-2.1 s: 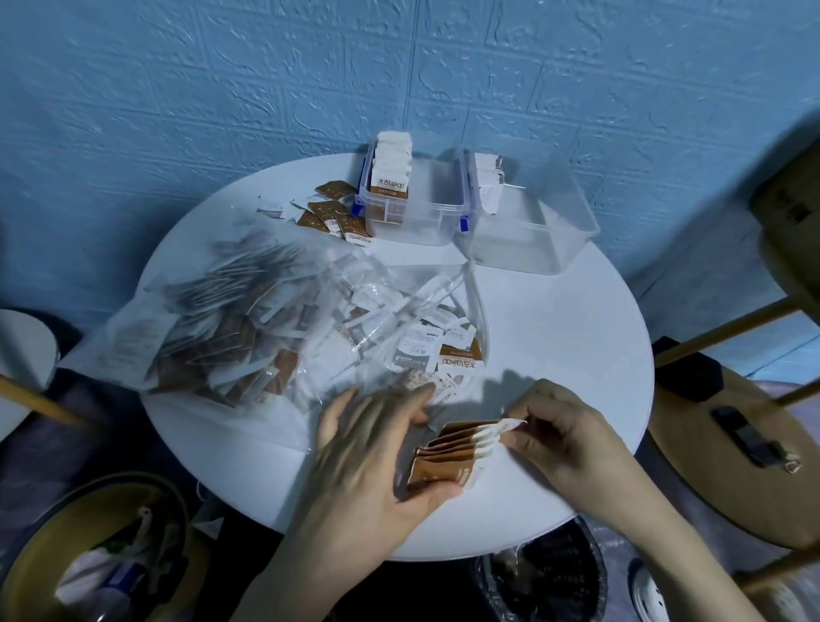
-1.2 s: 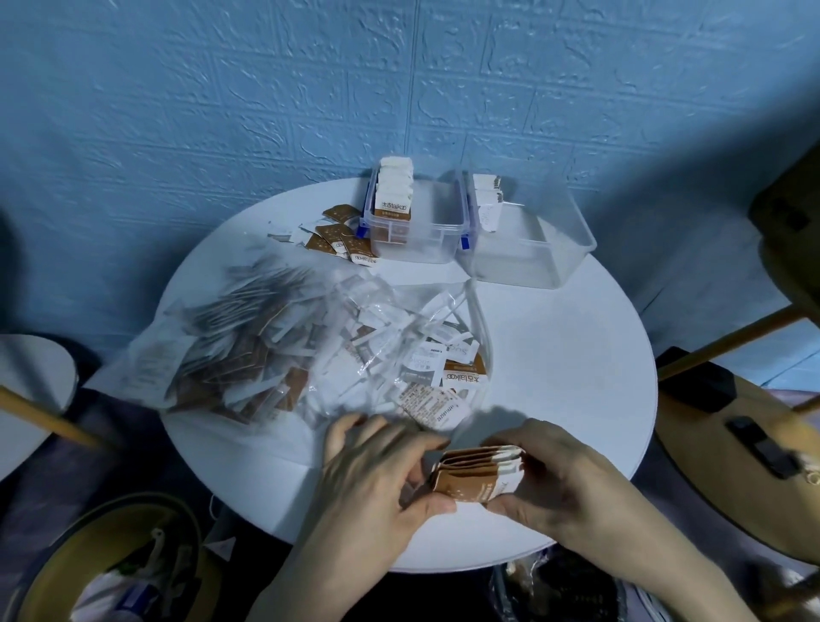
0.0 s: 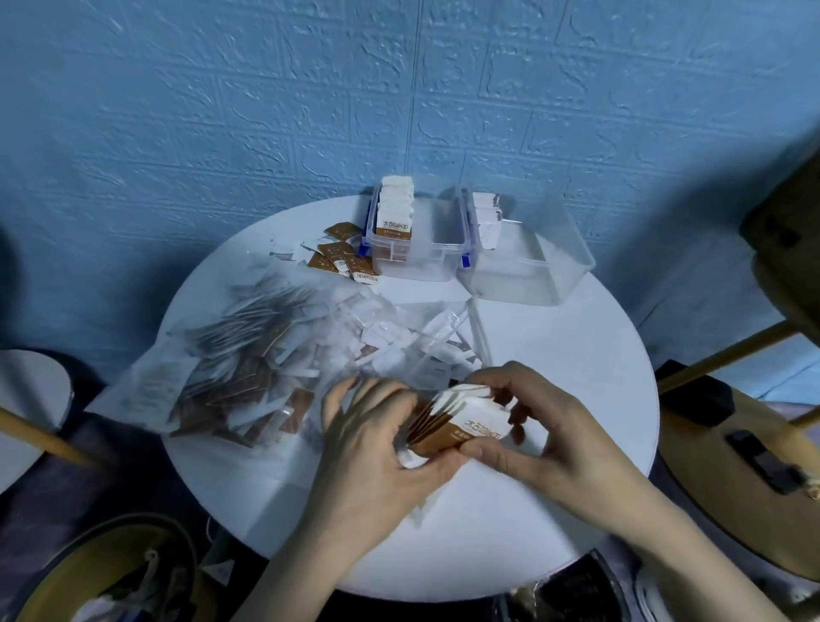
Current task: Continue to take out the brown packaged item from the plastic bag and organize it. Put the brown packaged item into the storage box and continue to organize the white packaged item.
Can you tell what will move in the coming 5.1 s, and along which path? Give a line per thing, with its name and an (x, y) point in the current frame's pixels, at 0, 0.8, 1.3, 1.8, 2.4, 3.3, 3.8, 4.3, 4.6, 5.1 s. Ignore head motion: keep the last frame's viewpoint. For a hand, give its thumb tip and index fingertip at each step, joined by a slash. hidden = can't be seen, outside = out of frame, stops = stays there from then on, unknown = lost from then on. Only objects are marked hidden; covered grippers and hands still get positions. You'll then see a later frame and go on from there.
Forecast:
stack of brown sugar packets: (459, 421) (430, 203) (402, 202) (399, 226) (395, 245) stops
brown sugar packet: (467, 389) (467, 389) (467, 389) (467, 389) (467, 389) (467, 389) (456, 389) (467, 384) (486, 369) (490, 378)
left hand: (469, 445)/(423, 431) (408, 257)/(383, 214) (396, 265)/(385, 210) (393, 270)/(380, 211) (392, 277)/(382, 222) (392, 279)/(381, 221) (427, 430)/(404, 426) (416, 460)/(427, 415) (437, 423)/(426, 402) (450, 401)/(440, 401)
right hand: (464, 447)/(460, 395) (429, 215)/(437, 200) (411, 212)/(413, 197) (401, 239)/(404, 218) (403, 248)/(401, 193) (413, 207)/(417, 182) (453, 394)/(465, 388) (475, 389)/(466, 372) (494, 369)/(492, 376) (496, 390)/(496, 386)

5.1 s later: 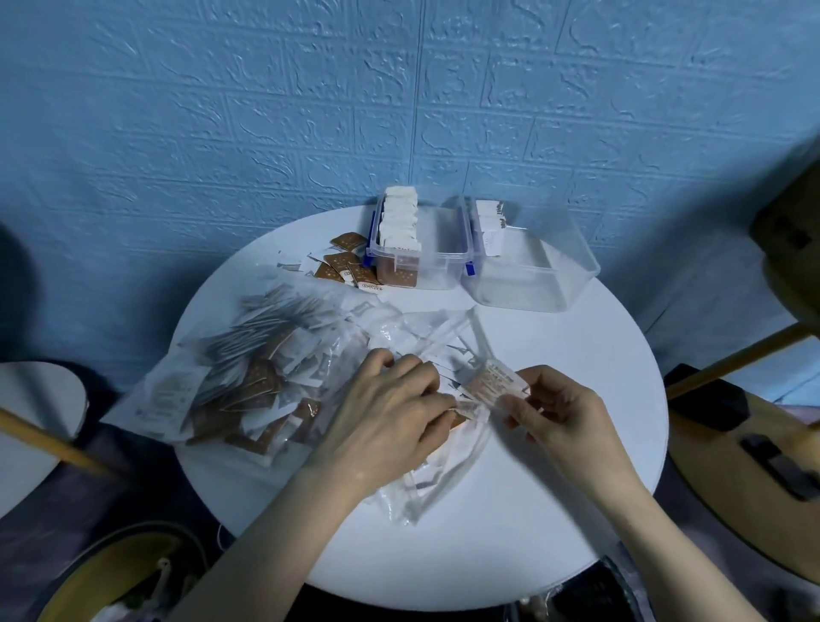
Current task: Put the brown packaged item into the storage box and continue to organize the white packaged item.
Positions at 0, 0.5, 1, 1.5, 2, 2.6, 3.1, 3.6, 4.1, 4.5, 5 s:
small bunch of brown sugar packets: (448, 418) (426, 401) (425, 416) (419, 422) (442, 446) (404, 390) (409, 308) (396, 212) (397, 246) (401, 250) (399, 259)
brown sugar packet: (496, 386) (500, 390) (439, 423) hidden hidden hidden hidden hidden hidden hidden hidden
brown sugar packet: hidden hidden (473, 393) (467, 402) (463, 395) (461, 407) (424, 312) hidden hidden hidden hidden
left hand: (456, 409)/(446, 410) (401, 381)/(411, 407) (419, 427)/(417, 424) (399, 435)/(399, 426) (454, 469)/(443, 434) (422, 392)/(403, 370) (408, 313)/(399, 288) (394, 207)/(389, 197) (398, 237)/(400, 230) (392, 242)/(397, 234) (387, 269)/(381, 249)
right hand: (502, 398)/(502, 395) (510, 394)/(519, 401) (464, 451)/(441, 443) (477, 421)/(469, 404) (464, 418)/(456, 370) (464, 405)/(459, 359) (429, 314)/(436, 314) (421, 225)/(419, 219) (413, 253)/(421, 247) (443, 236)/(420, 226) (420, 255)/(412, 243)

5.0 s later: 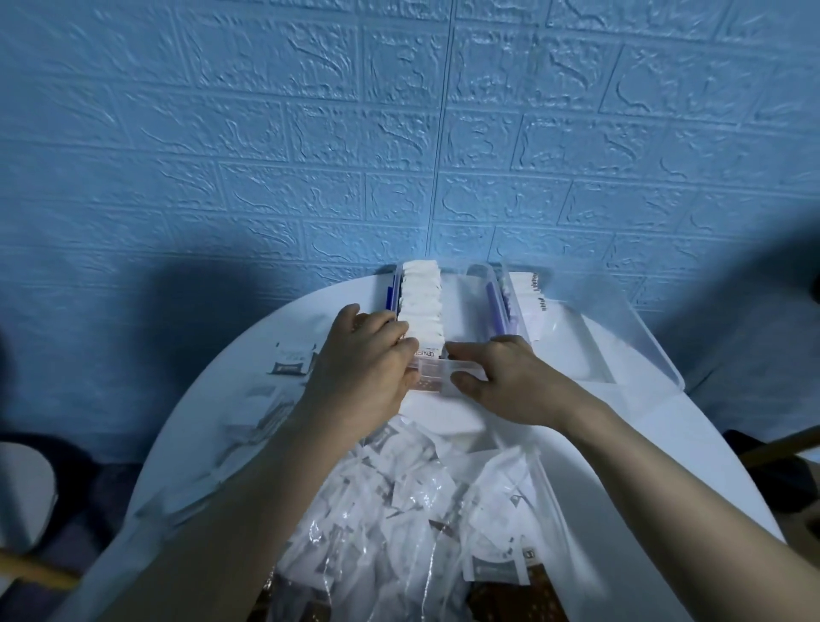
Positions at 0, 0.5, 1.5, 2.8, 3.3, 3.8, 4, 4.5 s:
clear plastic bag of packets: (348, 522) (348, 522) (317, 567) outside outside outside outside (345, 598)
left hand: (411, 377)/(403, 350) (419, 382)/(420, 329) (300, 516)/(298, 424) (330, 421)/(348, 365) unknown
right hand: (453, 362)/(441, 340) (441, 373)/(439, 347) (504, 553)/(483, 489) outside/(533, 498) outside/(510, 506) (531, 605)/(536, 508) outside/(540, 500) outside/(519, 534)

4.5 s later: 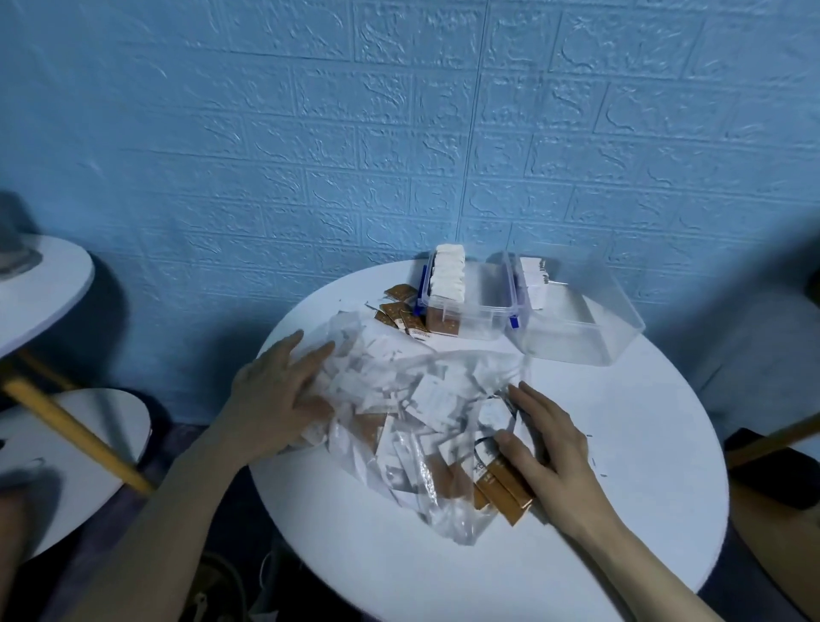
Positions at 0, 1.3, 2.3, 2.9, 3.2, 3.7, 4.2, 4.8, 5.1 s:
clear plastic bag of packets: (391, 417) (367, 402) stops
stack of brown and white sugar packets: hidden (445, 471) (470, 515) (468, 533) (443, 514) (440, 517) (438, 517) (485, 537) (495, 554)
brown sugar packet: hidden (512, 493) (501, 546) (503, 501) (454, 480) hidden hidden hidden hidden
brown sugar packet: hidden hidden (429, 445) (429, 445) (429, 445) (430, 449) (472, 470) (490, 504) hidden
left hand: (330, 404)/(330, 340) (461, 491)/(435, 445) (489, 525)/(467, 494) (481, 552)/(465, 515) (455, 533)/(429, 480) (446, 537)/(438, 499) (444, 532)/(435, 498) (492, 560)/(477, 515) (505, 581)/(497, 498)
right hand: (499, 436)/(503, 391) (507, 529)/(508, 498) (491, 520)/(503, 514) (525, 512)/(510, 529) (483, 506)/(456, 504) (438, 461)/(453, 440) (483, 449)/(502, 458) (513, 495)/(509, 474) (503, 466)/(521, 455)

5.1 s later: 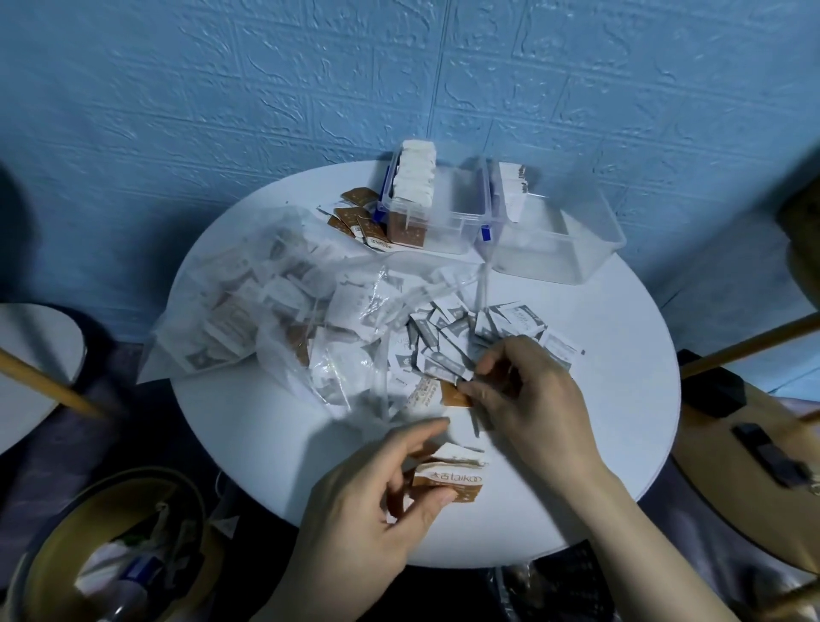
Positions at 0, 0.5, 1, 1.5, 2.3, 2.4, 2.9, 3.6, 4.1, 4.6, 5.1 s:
stack of brown and white sugar packets: (448, 475) (438, 464) (401, 467) (406, 467) (455, 475) (459, 477) (456, 466) (464, 459) (467, 450) (474, 436) (493, 192)
brown sugar packet: (442, 394) (442, 388) (436, 405) (444, 404) (445, 431) hidden hidden hidden hidden hidden hidden
left hand: (457, 500)/(454, 418) (445, 483)/(429, 435) (413, 498)/(406, 444) (409, 503)/(401, 443) (454, 511)/(421, 399) (463, 507)/(443, 432) (470, 501)/(461, 419) (458, 501)/(453, 413) (467, 475)/(420, 371) (469, 469)/(445, 435) (450, 249)/(436, 192)
right hand: (463, 384)/(483, 373) (463, 399)/(456, 392) (448, 441)/(439, 441) (435, 428)/(450, 392) (482, 487)/(457, 444) (485, 489)/(453, 445) (464, 492)/(454, 423) (453, 484)/(455, 432) (454, 481)/(456, 419) (472, 464)/(463, 422) (490, 229)/(498, 191)

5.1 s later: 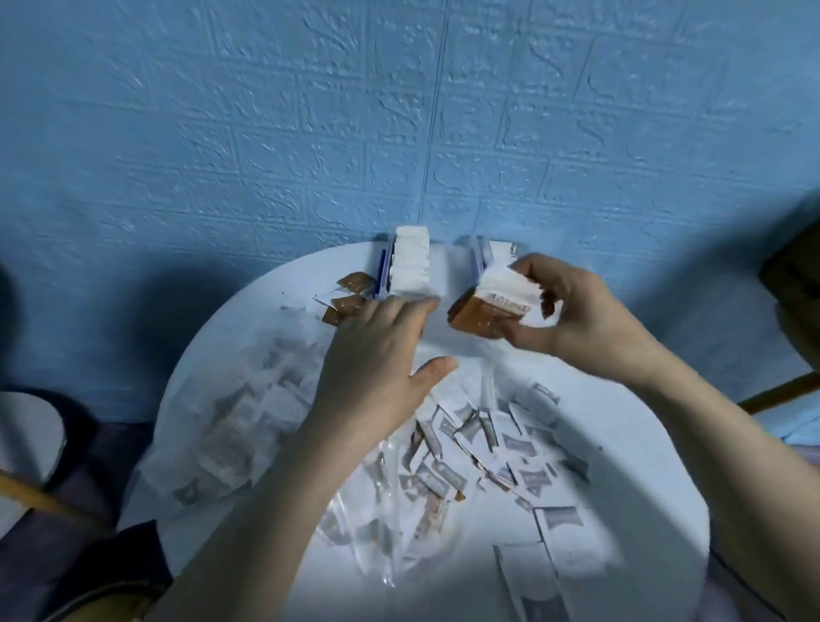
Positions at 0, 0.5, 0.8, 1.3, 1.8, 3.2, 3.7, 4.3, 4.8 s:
stack of brown and white sugar packets: (495, 304) (450, 245) (444, 258) stops
white sugar packet: (532, 583) (532, 583) (532, 583) (532, 583) (532, 583) (532, 583) (532, 583) (531, 589) (502, 563)
white sugar packet: (568, 539) (568, 539) (568, 539) (568, 539) (568, 539) (568, 539) (568, 539) (549, 535) (603, 580)
left hand: (453, 356)/(435, 297) (437, 341)/(427, 296) (433, 346)/(429, 294) (432, 347)/(427, 294) (433, 347)/(428, 296) (435, 516)/(440, 496) (554, 606)/(515, 564) (552, 595)/(517, 529) (483, 558)/(494, 550)
right hand: (493, 336)/(499, 300) (453, 258)/(456, 240) (447, 264)/(448, 246) (450, 250)/(447, 229) (450, 250)/(454, 219) (505, 463)/(506, 424) (564, 575)/(585, 516) (550, 574)/(563, 511) (585, 574)/(604, 616)

